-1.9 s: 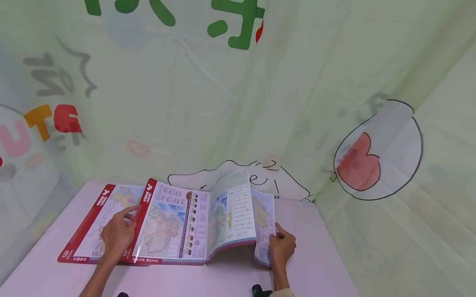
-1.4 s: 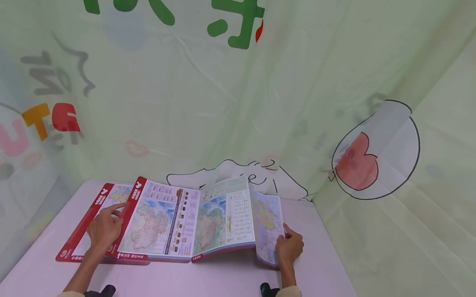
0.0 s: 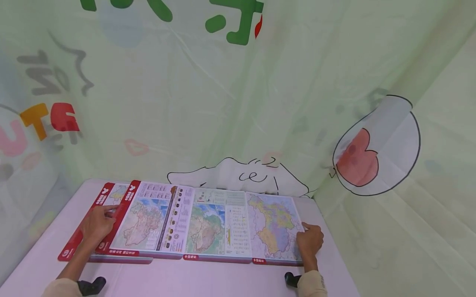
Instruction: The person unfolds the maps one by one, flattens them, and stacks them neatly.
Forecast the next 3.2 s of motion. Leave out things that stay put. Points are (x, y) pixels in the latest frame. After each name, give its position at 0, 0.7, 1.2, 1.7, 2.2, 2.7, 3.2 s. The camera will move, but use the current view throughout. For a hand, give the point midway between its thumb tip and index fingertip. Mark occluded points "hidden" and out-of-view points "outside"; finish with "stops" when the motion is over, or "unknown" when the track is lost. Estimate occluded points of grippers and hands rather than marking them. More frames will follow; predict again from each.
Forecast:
red-edged folding map: (98, 214) (116, 219) (106, 226) (102, 229) (108, 249) (108, 263) (103, 269)
left hand: (127, 210) (105, 218) (101, 227) (104, 231) (99, 245) (95, 253) (89, 243)
right hand: (315, 228) (288, 210) (200, 226) (196, 230) (196, 230) (197, 227) (177, 253)

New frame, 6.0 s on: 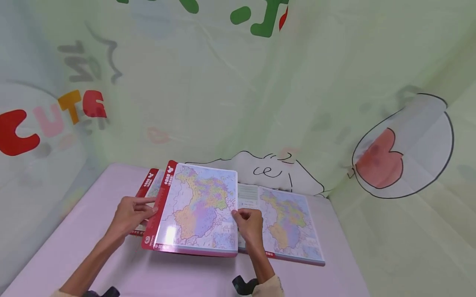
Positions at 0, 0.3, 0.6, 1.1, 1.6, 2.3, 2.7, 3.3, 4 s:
red-edged folding map: (193, 208) (208, 208) (211, 211) (213, 210) (214, 209) (216, 206) (219, 206) (219, 208) (224, 214)
left hand: (167, 204) (185, 204) (190, 207) (195, 203) (192, 203) (172, 199) (156, 197) (149, 197) (149, 199)
right hand: (244, 212) (254, 210) (256, 213) (258, 208) (257, 208) (277, 207) (293, 211) (311, 218) (331, 226)

